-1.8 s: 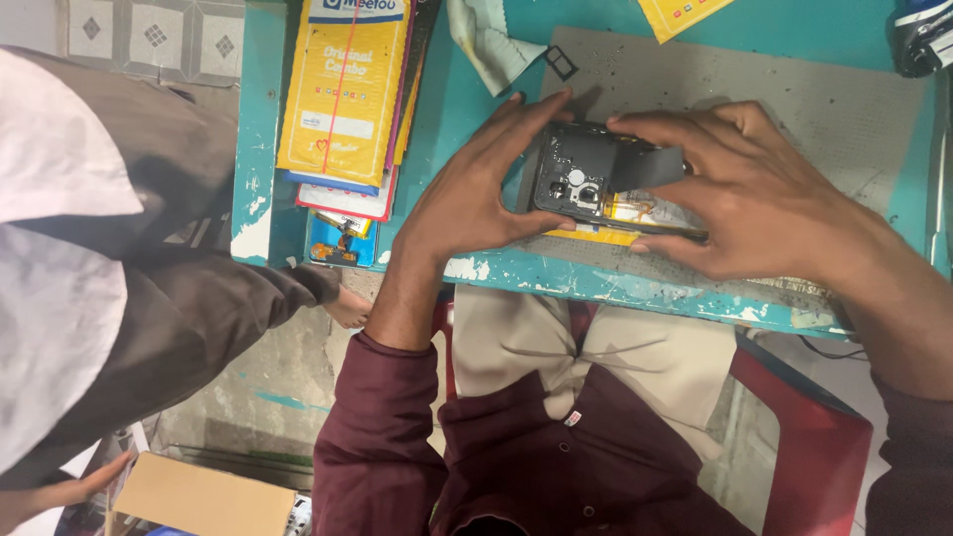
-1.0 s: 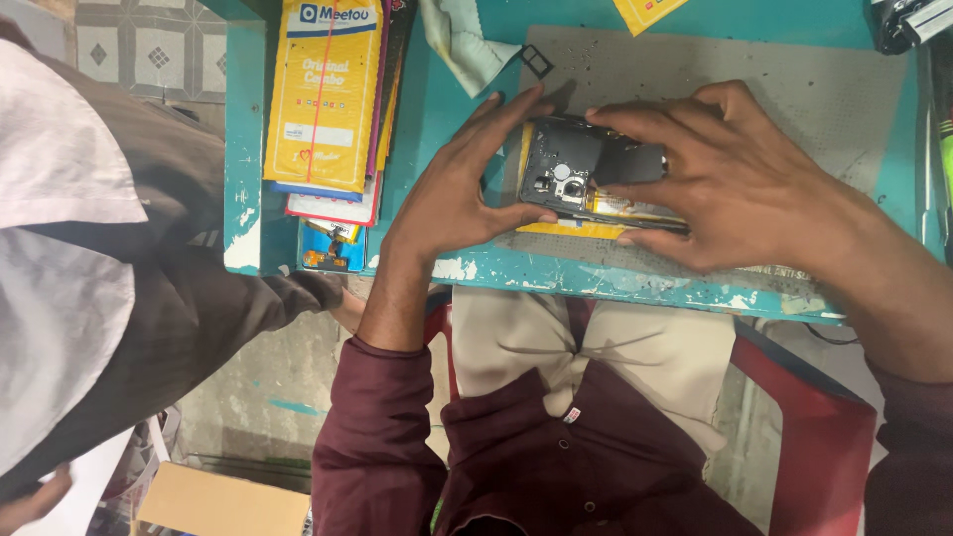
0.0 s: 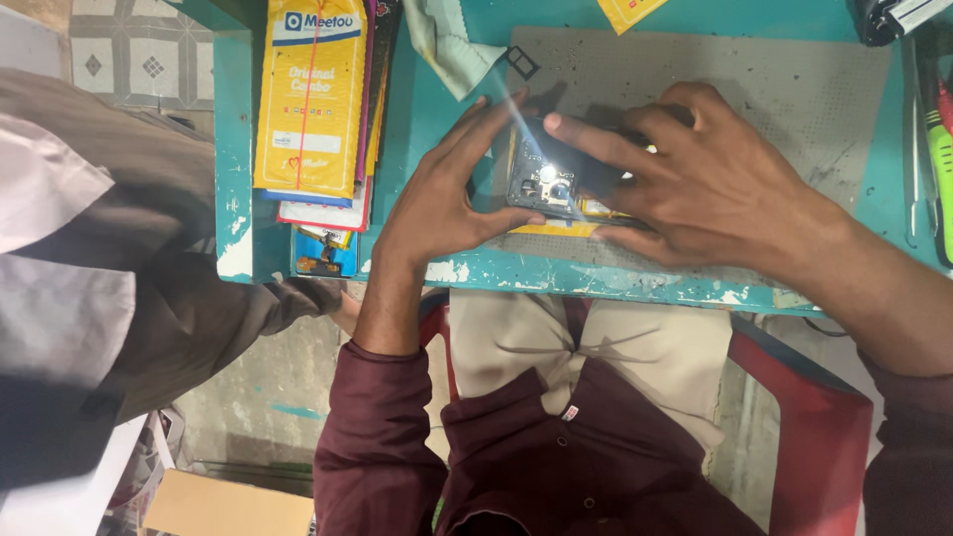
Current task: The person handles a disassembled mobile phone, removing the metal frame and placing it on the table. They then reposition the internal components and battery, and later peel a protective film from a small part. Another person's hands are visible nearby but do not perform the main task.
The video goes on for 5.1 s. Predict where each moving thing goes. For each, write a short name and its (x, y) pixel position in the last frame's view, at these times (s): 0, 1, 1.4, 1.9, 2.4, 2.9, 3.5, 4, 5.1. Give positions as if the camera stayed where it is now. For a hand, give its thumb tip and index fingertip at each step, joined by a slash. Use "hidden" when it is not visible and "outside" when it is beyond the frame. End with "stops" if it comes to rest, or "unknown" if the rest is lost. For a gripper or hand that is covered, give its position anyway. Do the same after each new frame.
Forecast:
left hand: (539, 227)/(518, 94) (536, 228)/(518, 102) (530, 229)/(514, 100) (539, 232)/(519, 100) (534, 234)/(529, 112) (533, 244)/(534, 119) (536, 231)/(535, 126) (542, 227)/(541, 128) (544, 224)/(539, 134)
right hand: (604, 235)/(606, 190) (617, 252)/(599, 199) (623, 259)/(602, 203) (622, 249)/(604, 215) (623, 255)/(604, 219) (613, 263)/(597, 218) (617, 252)/(601, 171) (644, 240)/(621, 180) (617, 244)/(610, 215)

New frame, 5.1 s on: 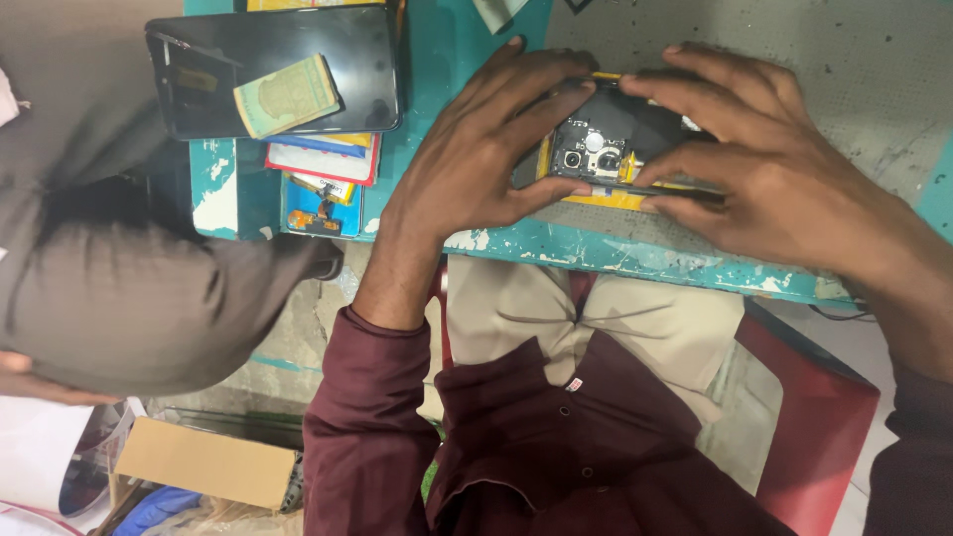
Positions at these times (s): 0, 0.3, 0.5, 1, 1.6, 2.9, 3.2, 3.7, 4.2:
right hand: (657, 221)/(655, 189) (660, 218)/(657, 192) (661, 226)/(660, 191) (669, 225)/(663, 193) (647, 237)/(662, 183) (646, 203)/(658, 199) (649, 204)/(660, 199) (657, 202)/(665, 192) (650, 206)/(651, 192)

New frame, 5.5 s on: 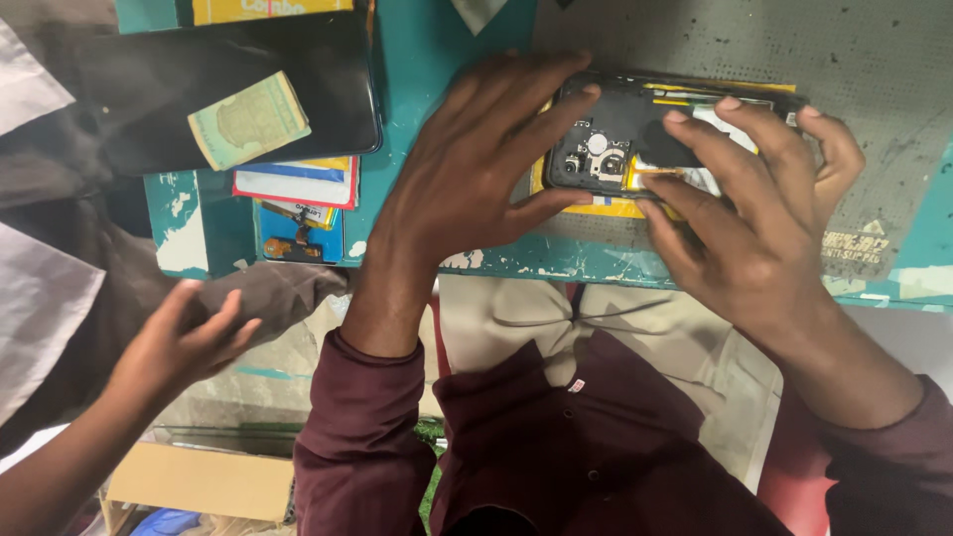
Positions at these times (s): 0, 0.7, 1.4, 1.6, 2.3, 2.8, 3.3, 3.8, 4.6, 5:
left hand: (583, 207)/(588, 89) (585, 212)/(589, 96) (586, 206)/(585, 92) (586, 204)/(586, 92) (585, 212)/(593, 95) (578, 212)/(596, 99) (581, 211)/(597, 98) (572, 222)/(604, 106) (576, 215)/(600, 99) (585, 211)/(597, 93)
right hand: (646, 206)/(658, 190) (649, 224)/(661, 202) (652, 219)/(668, 186) (646, 223)/(669, 188) (655, 213)/(669, 193) (660, 234)/(678, 194) (688, 227)/(677, 198) (691, 221)/(666, 200) (683, 205)/(674, 182) (698, 195)/(673, 185)

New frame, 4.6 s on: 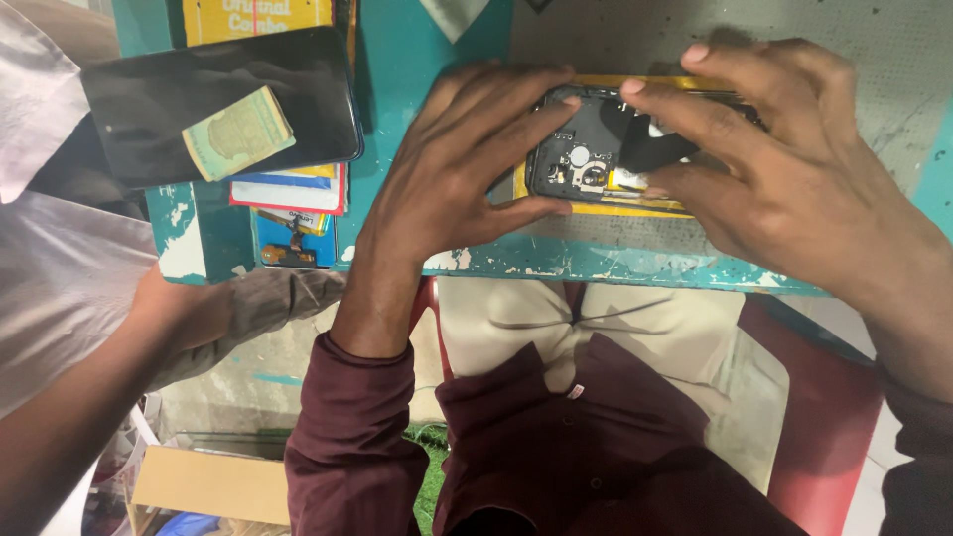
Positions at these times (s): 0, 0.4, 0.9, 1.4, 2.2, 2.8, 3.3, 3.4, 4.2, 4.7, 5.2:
black phone mid-frame with graphite sheet: (651, 152) (650, 146) (651, 143) (650, 145) (652, 141) (655, 149) (658, 149) (657, 148) (656, 156) (667, 166) (678, 152)
opened phone body with battery: (645, 152) (643, 146) (644, 144) (642, 148) (643, 144) (643, 160) (645, 166) (644, 166) (640, 168) (652, 188) (652, 188)
left hand: (559, 216)/(571, 99) (567, 212)/(569, 94) (570, 211)/(568, 95) (569, 210)/(561, 93) (568, 205)/(561, 92) (573, 208)/(559, 91) (573, 208)/(557, 92) (573, 208)/(557, 92) (557, 222)/(563, 100) (569, 229)/(553, 121) (568, 230)/(546, 128)
right hand: (665, 204)/(654, 180) (681, 193)/(654, 183) (675, 196)/(648, 183) (669, 227)/(649, 191) (651, 223)/(655, 199) (669, 220)/(651, 189) (676, 215)/(649, 189) (674, 215)/(645, 188) (643, 247)/(645, 197) (689, 290)/(666, 279) (611, 449)/(560, 411)

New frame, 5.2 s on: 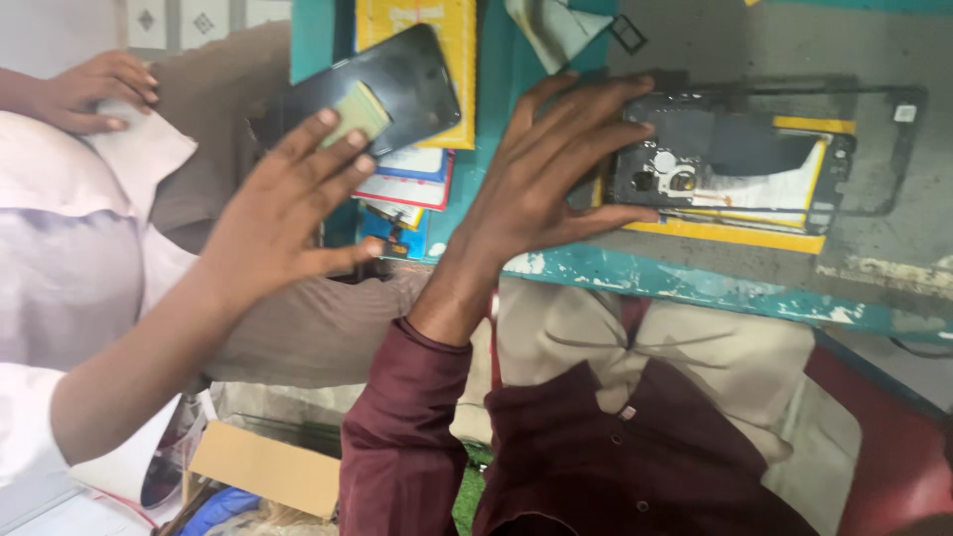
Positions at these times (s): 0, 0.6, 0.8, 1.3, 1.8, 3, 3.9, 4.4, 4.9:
black phone mid-frame with graphite sheet: (764, 150) (803, 156) (735, 139) (786, 121) (799, 114) (761, 184) (756, 175) (739, 187) (735, 172)
opened phone body with battery: (730, 174) (730, 174) (730, 174) (730, 174) (741, 157) (738, 150) (736, 146) (723, 159) (723, 159)
left hand: (648, 223)/(642, 125) (674, 219)/(676, 117) (635, 215)/(624, 124) (647, 212)/(634, 106) (643, 204)/(623, 98) (633, 238)/(650, 117) (631, 234)/(641, 112) (621, 233)/(641, 121) (609, 224)/(631, 140)
right hand: (684, 418)/(636, 380) (665, 285)/(642, 250) (699, 311)/(672, 278) (799, 352)/(779, 327) (734, 233)/(730, 203) (761, 228)/(759, 189) (761, 205)/(753, 171) (767, 162)/(744, 147) (760, 189)/(731, 154)

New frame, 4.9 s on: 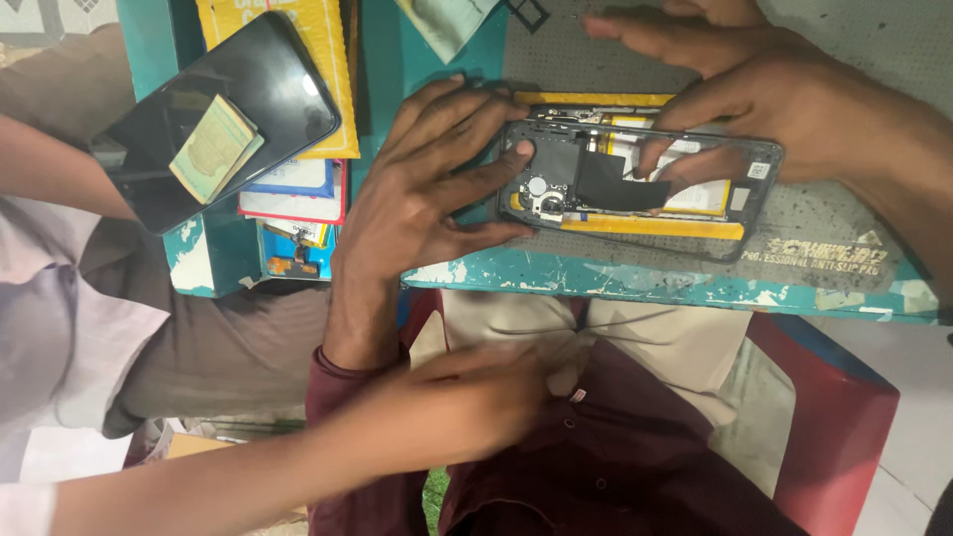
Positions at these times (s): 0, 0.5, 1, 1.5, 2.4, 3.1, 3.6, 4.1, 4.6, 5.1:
black phone mid-frame with graphite sheet: (637, 185) (636, 182) (631, 184) (642, 179) (632, 172) (637, 166) (634, 156) stops
left hand: (516, 242)/(525, 155) (521, 238)/(524, 154) (524, 245)/(530, 167) (531, 242)/(529, 156) (533, 236)/(528, 155) (541, 232)/(536, 156) (539, 220)/(533, 142) (541, 216)/(532, 140) (546, 216)/(532, 141) (539, 221)/(529, 146)
right hand: (658, 208)/(630, 167) (678, 149)/(653, 136) (679, 225)/(662, 180) (641, 258)/(650, 217) (633, 220)/(638, 207) (642, 218)/(623, 207) (677, 202)/(636, 194) (658, 202)/(633, 198) (643, 237)/(631, 206) (621, 228)/(628, 201)

